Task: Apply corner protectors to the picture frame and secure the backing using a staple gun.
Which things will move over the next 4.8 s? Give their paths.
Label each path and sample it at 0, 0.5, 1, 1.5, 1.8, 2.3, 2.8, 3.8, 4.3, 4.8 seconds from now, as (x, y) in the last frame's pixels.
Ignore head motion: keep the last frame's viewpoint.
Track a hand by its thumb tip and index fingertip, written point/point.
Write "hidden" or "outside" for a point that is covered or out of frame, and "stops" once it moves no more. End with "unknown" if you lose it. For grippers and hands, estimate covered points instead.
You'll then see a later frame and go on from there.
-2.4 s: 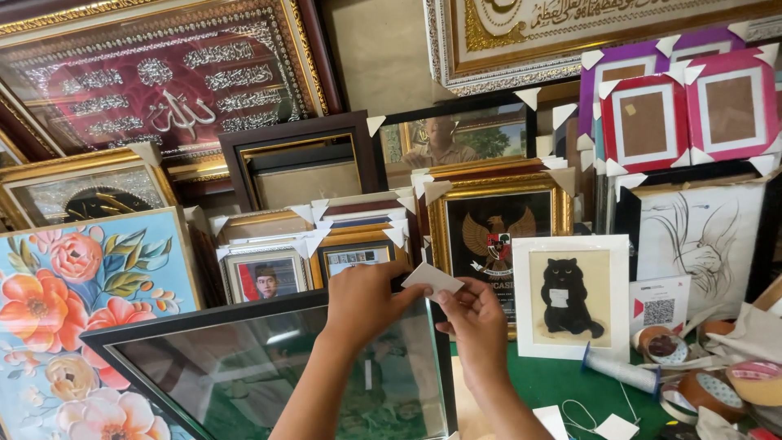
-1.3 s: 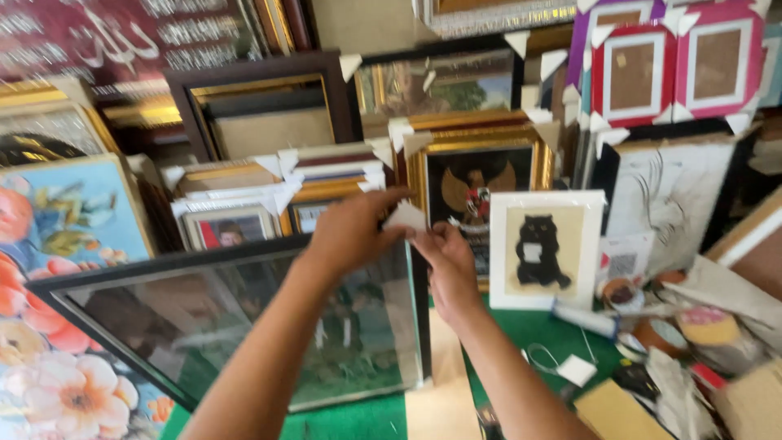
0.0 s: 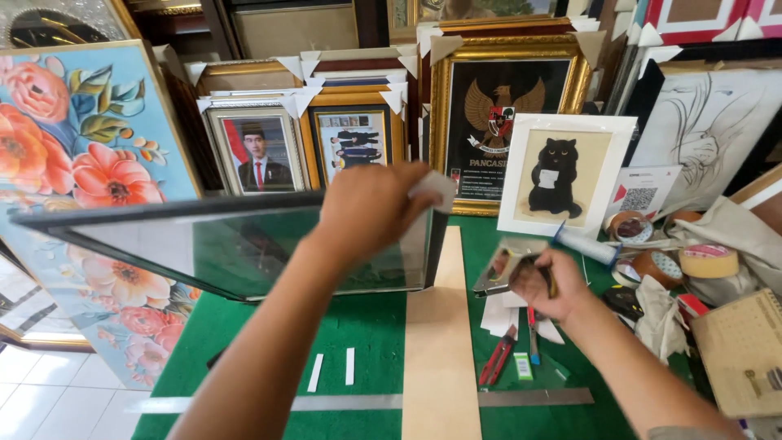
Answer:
black picture frame with glass: (263, 248) (255, 434) outside outside (222, 424) (288, 295) (293, 261) (296, 245) stops
metal staple gun: (511, 269) (556, 412) outside (533, 372) (531, 365) (574, 394) stops
white paper corner protector: (435, 191) outside outside outside (456, 425) (438, 217) (430, 174) (433, 160) (431, 164) (436, 176)
left hand: (429, 201)/(422, 189) outside outside outside (441, 433)/(447, 418) (428, 222)/(425, 209) (429, 170)/(427, 165) (423, 159)/(424, 154) (417, 163)/(422, 149) (419, 165)/(420, 154)
right hand: (532, 266)/(515, 260) (553, 376)/(540, 384) (516, 421)/outside (552, 365)/(520, 356) (518, 370)/(534, 325) (458, 244)/(452, 203) (430, 193)/(440, 173) (423, 171)/(427, 160) (427, 175)/(427, 144) (487, 284)/(505, 274)

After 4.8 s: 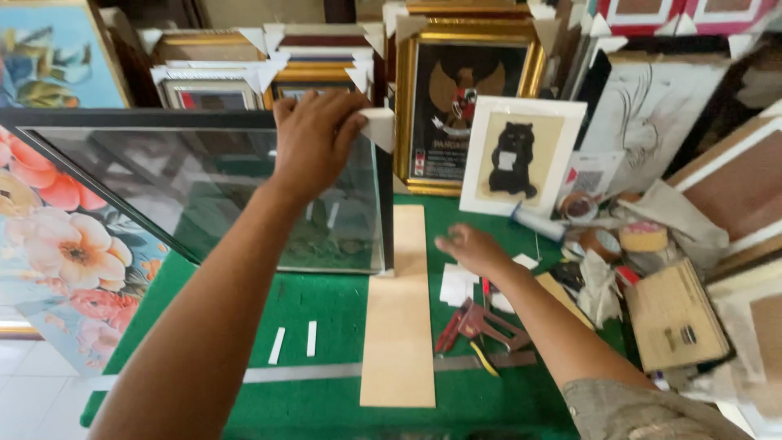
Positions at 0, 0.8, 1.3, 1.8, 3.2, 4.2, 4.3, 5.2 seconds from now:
black picture frame with glass: (232, 193) (165, 277) (182, 353) (186, 357) (167, 367) (167, 374) (168, 371) (167, 356)
metal staple gun: (491, 328) (455, 235) (419, 328) (416, 328) (474, 342) stops
white paper corner protector: (379, 127) (367, 259) (378, 372) (385, 383) (380, 376) (383, 388) (382, 389) (382, 371)
left hand: (360, 115)/(363, 105) (344, 258)/(355, 246) (362, 374)/(363, 357) (363, 380)/(367, 368) (368, 384)/(360, 374) (372, 399)/(364, 388) (371, 398)/(364, 389) (369, 379)/(359, 374)
right hand: (435, 241)/(454, 234) (492, 240)/(457, 233) (396, 314)/(418, 336) (396, 324)/(439, 324) (385, 350)/(372, 353) (376, 366)/(382, 370) (384, 375)/(381, 379) (374, 354)/(385, 358)

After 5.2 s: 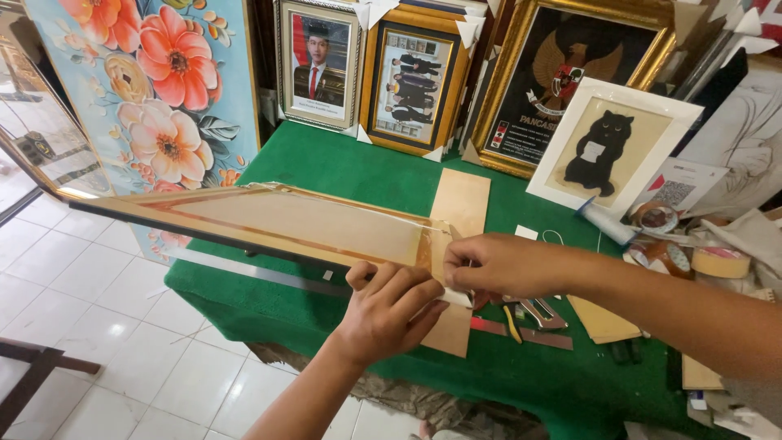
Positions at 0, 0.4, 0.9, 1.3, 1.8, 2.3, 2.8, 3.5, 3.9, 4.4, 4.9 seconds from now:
black picture frame with glass: (287, 226) (291, 228) (286, 228) (291, 224) (295, 145) (371, 122) (334, 102) (328, 57) (341, 99) (336, 111) (334, 97)
white paper corner protector: (456, 297) (457, 298) (449, 295) (453, 295) (484, 175) (497, 51) (486, 48) outside outside outside outside
left hand: (445, 298)/(438, 292) (445, 296)/(437, 292) (438, 298)/(429, 294) (445, 301)/(432, 296) (465, 175)/(466, 163) (350, 139)/(342, 126) (201, 100)/(192, 100) outside (400, 35)/(374, 25) (390, 40)/(364, 25) (395, 56)/(368, 29)
right hand: (450, 283)/(457, 290) (447, 289)/(447, 291) (460, 254)/(445, 261) (453, 282)/(446, 280) (472, 189)/(457, 142) (497, 64)/(484, 36) (341, 55)/(344, 4) (465, 74)/(476, 64) (500, 83)/(506, 104) (494, 110)/(487, 140) (516, 165)/(501, 169)

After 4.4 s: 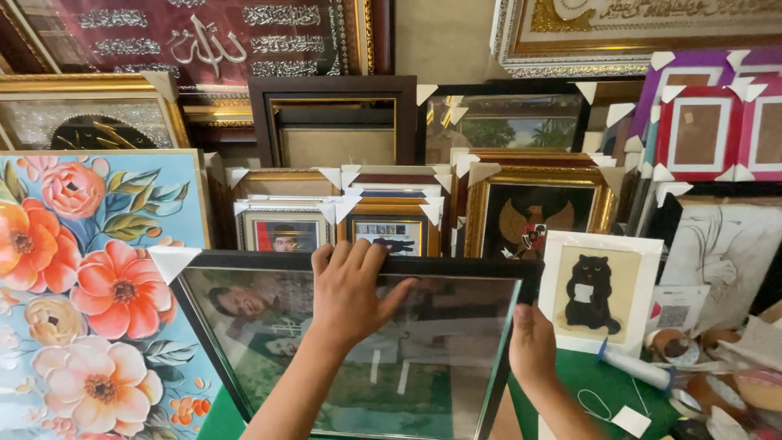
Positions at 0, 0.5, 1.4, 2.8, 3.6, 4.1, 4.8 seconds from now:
black picture frame with glass: (354, 348) (362, 351) (409, 322) (402, 331) (385, 368) (357, 366) (354, 374)
white paper corner protector: (172, 262) (192, 272) hidden hidden (220, 276) (166, 283) (153, 295)
white paper corner protector: outside outside outside outside (575, 327) (533, 266) (534, 288)
left hand: (412, 274)/(379, 262) (421, 289)/(386, 267) (504, 252)/(456, 259) (509, 257)/(459, 262) (554, 310)/(541, 269) (512, 274)/(521, 268) (518, 286)/(514, 305)
right hand: (523, 305)/(517, 330) (546, 339)/(527, 342) (628, 439)/(634, 423) outside (572, 326)/(589, 316) (538, 282)/(545, 258) (535, 293)/(542, 290)

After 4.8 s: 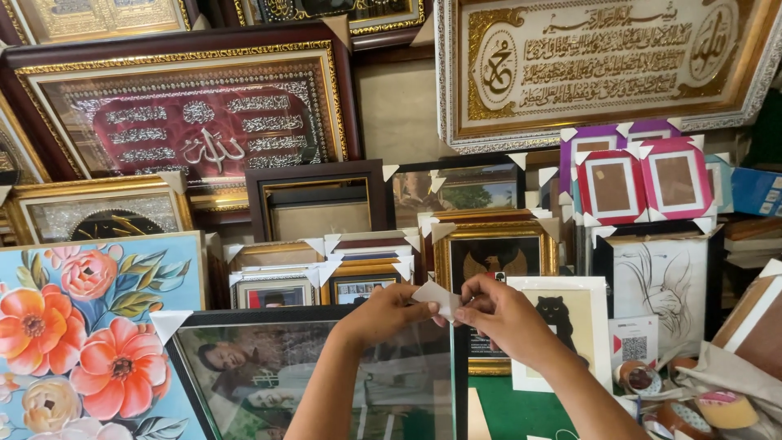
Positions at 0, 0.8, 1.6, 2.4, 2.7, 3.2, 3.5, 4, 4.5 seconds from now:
white paper corner protector: (169, 324) (170, 324) (182, 319) (176, 323) (174, 322) (178, 323) (179, 319) (175, 326) (177, 339)
white paper corner protector: (437, 298) (435, 299) (443, 298) (454, 302) (452, 302) (456, 307) (457, 302) (456, 308) (456, 312)
left hand: (439, 305)/(441, 321) (436, 306)/(441, 322) (446, 302)/(442, 323) (461, 310)/(442, 301) (462, 311)/(439, 301) (459, 301)/(449, 295) (457, 294)/(438, 298) (462, 315)/(460, 298) (456, 324)/(448, 307)
right hand: (457, 312)/(462, 309) (462, 305)/(458, 298) (525, 288)/(522, 281) (471, 315)/(476, 307) (463, 327)/(476, 304) (463, 324)/(466, 304) (463, 317)/(469, 303) (465, 322)/(470, 309) (483, 359)/(482, 355)

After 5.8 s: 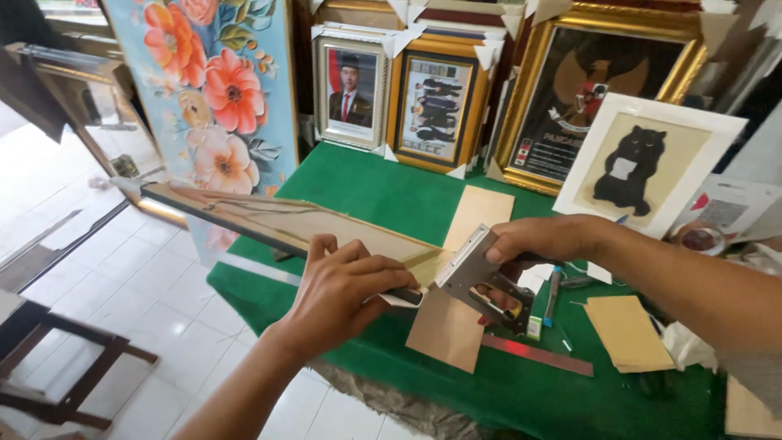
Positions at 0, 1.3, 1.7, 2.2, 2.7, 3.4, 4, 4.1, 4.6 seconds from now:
black picture frame with glass: (299, 235) (310, 240) (308, 189) (356, 142) (356, 135) (348, 140) (370, 131) (364, 134) (312, 202)
metal staple gun: (485, 281) (489, 278) (547, 288) hidden hidden (535, 286) (551, 303) (555, 299) (505, 219)
white paper corner protector: (127, 187) (135, 187) (153, 125) (205, 23) (228, 19) (228, 36) (255, 30) (238, 33) (165, 143)
white paper corner protector: (403, 297) (396, 311) (429, 235) (478, 100) (475, 56) (491, 94) (488, 88) (477, 94) (431, 251)
left hand: (395, 294)/(410, 283) (378, 305)/(395, 296) (415, 235)/(412, 224) (471, 96)/(456, 95) (479, 76)/(486, 64) (472, 100)/(484, 84) (477, 70)/(480, 69) (467, 82)/(473, 73) (421, 253)/(422, 238)
right hand: (484, 265)/(475, 273) (511, 286)/(485, 287) (537, 301)/(551, 298) (486, 140)/(502, 93) (479, 82)/(487, 65) (481, 101)/(488, 104) (536, 330)/(568, 309) (538, 315)/(563, 308) (504, 206)/(481, 219)

